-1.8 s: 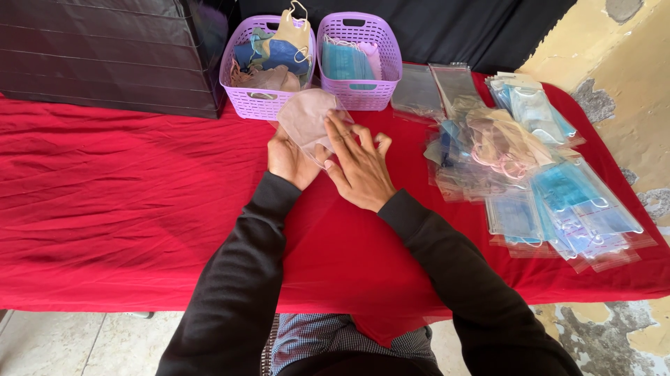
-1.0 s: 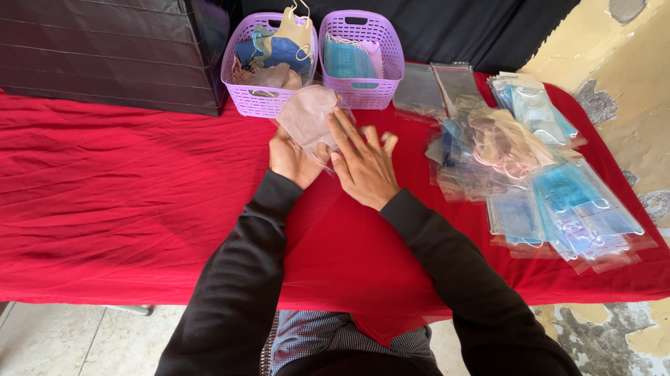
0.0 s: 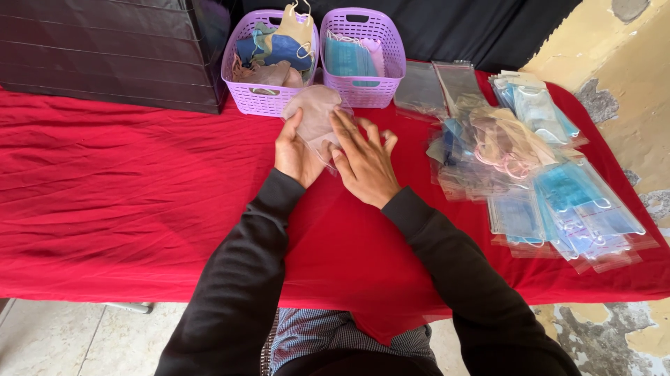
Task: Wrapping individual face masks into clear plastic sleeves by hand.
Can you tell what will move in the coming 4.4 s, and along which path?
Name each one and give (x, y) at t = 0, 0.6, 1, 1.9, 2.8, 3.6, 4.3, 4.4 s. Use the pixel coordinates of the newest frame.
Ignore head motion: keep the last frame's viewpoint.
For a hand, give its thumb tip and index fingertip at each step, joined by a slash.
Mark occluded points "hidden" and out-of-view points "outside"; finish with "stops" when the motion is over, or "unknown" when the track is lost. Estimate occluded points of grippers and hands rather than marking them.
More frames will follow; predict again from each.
pink face mask in clear plastic sleeve: (315, 117) (305, 116) (307, 119) (312, 115) (321, 110) (350, 122) (359, 132) (358, 132)
left hand: (301, 112)/(328, 105) (289, 105)/(322, 99) (284, 103)/(322, 97) (289, 103)/(329, 98) (318, 123)/(338, 120) (336, 133)/(346, 138) (350, 144)/(357, 147) (350, 143)/(358, 147)
right hand: (337, 153)/(331, 114) (329, 166)/(313, 134) (323, 172)/(309, 138) (325, 165)/(316, 132) (330, 161)/(322, 127) (383, 112)/(378, 110) (380, 119)/(380, 118) (386, 119)/(383, 118)

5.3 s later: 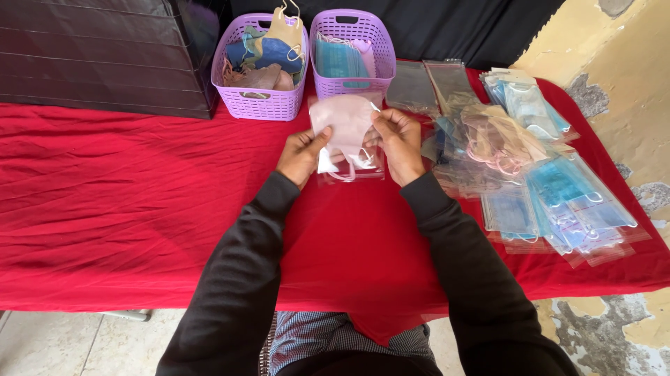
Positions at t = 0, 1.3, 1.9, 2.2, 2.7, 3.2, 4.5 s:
pink face mask in clear plastic sleeve: (347, 129) (497, 132) (506, 139) stops
clear plastic sleeve: hidden hidden hidden hidden (413, 87) (413, 90) (337, 165)
left hand: (333, 127)/(342, 133) (338, 154)/(346, 155) (332, 154)/(334, 154) (326, 155)/(328, 152) (328, 156)/(328, 153) (328, 157)/(328, 153) (336, 170)/(337, 158)
right hand: (375, 113)/(371, 121) (510, 121)/(513, 104) (447, 125)/(459, 104) (361, 160)/(359, 138) (388, 131)/(403, 110) (397, 125)/(403, 117) (293, 97)/(282, 71)

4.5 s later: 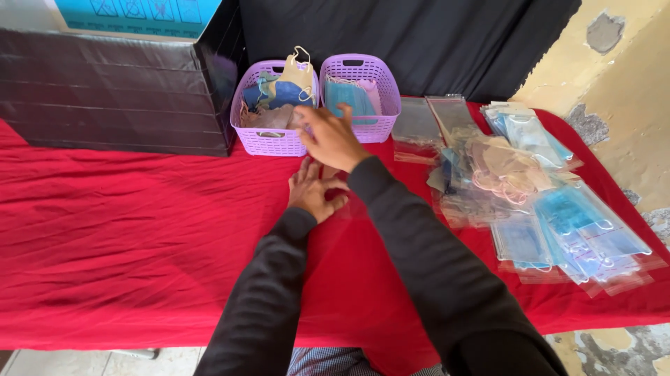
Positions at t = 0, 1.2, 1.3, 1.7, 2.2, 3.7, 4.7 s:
white folded face mask: (278, 116) (283, 110) (284, 109) (288, 105) (336, 163) (393, 171) (412, 174)
clear plastic sleeve: (345, 195) (345, 197) (346, 198) (355, 198) (355, 198) (334, 162) (344, 166)
left hand: (344, 200)/(345, 188) (346, 199)/(336, 179) (346, 197)/(339, 179) (288, 151)/(308, 140) (339, 164)/(338, 172) (311, 157)/(296, 138) (337, 168)/(310, 130)
right hand: (302, 133)/(293, 109) (298, 106)/(290, 102) (303, 102)/(291, 94) (327, 99)/(315, 92) (339, 158)/(339, 116) (395, 158)/(403, 147) (373, 158)/(371, 157)

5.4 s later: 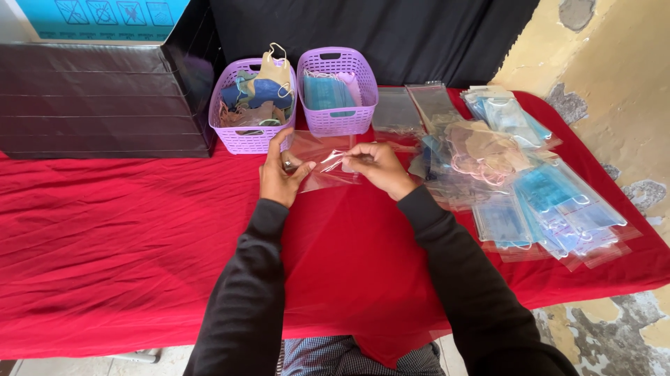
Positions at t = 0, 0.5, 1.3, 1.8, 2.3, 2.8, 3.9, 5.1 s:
white folded face mask: (361, 161) (361, 161) (361, 161) (361, 161) (361, 161) (361, 161) (365, 157) (324, 173)
clear plastic sleeve: (325, 161) (325, 163) (322, 167) (320, 167) (322, 161) (331, 139) (314, 158) (276, 138)
left hand: (314, 165)/(292, 130) (312, 161)/(304, 141) (303, 161)/(296, 140) (288, 151)/(277, 134) (296, 151)/(285, 134) (299, 119)/(316, 108) (279, 127)/(273, 112) (236, 130)/(225, 111)
right hand: (344, 161)/(342, 157) (351, 167)/(323, 171) (332, 180)/(321, 175) (319, 192)/(305, 174) (321, 180)/(312, 157) (334, 164)/(320, 137) (371, 160)/(385, 147) (327, 177)/(330, 174)

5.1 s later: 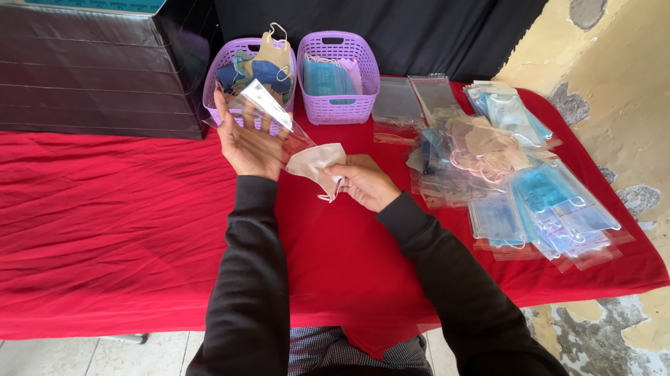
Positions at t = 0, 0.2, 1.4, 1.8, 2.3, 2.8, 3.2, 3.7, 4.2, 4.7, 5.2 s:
white folded face mask: (317, 165) (316, 163) (320, 154) (318, 159) (318, 161) (331, 157) (331, 155) (335, 144) (338, 140) (337, 137) (337, 134)
clear plastic sleeve: (270, 125) (267, 121) (304, 127) (311, 135) (316, 131) (328, 130) (328, 129) (331, 119) stops
left hand: (228, 114)/(217, 93) (228, 114)/(219, 91) (263, 121)/(295, 89) (258, 121)/(296, 88) (277, 123)/(315, 96) (301, 129)/(335, 108) (310, 129)/(325, 108) (314, 135)/(322, 112) (318, 130)/(323, 114) (320, 131)/(327, 118) (317, 130)/(326, 122)
right hand: (321, 168)/(324, 165) (320, 168)/(324, 164) (326, 150)/(328, 151) (322, 159)/(325, 155) (326, 149)/(329, 158) (349, 133)/(347, 145) (342, 140)/(343, 141) (346, 137)/(348, 131) (348, 137)/(350, 137) (354, 137)/(357, 143) (355, 140)/(361, 149)

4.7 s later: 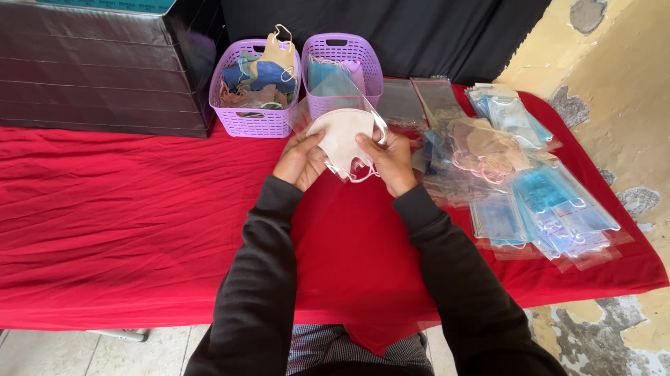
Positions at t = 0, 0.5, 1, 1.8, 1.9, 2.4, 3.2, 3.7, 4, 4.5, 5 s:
white folded face mask: (341, 137) (341, 133) (341, 133) (323, 123) (318, 121) (314, 124) (314, 127) (324, 121) (330, 123) (330, 139) (327, 114)
clear plastic sleeve: (341, 116) (340, 116) (341, 115) (334, 117) (333, 115) (328, 119) (327, 121) (333, 116) (336, 117) (333, 129) (332, 103)
left hand: (325, 130)/(332, 118) (322, 130)/(330, 122) (323, 132)/(332, 123) (307, 120)/(317, 109) (304, 117)/(314, 107) (298, 119)/(317, 109) (285, 104)/(310, 102) (289, 111)/(320, 106) (301, 120)/(326, 117) (300, 126)/(322, 113) (257, 119)/(304, 90)
right hand: (358, 136)/(361, 142) (359, 140)/(364, 148) (359, 135)/(362, 140) (367, 136)/(375, 127) (361, 139)/(361, 134) (344, 159)/(333, 131) (344, 155)/(337, 130) (362, 142)/(353, 118) (366, 138)/(359, 118) (371, 142)/(358, 131) (368, 143)/(358, 120)

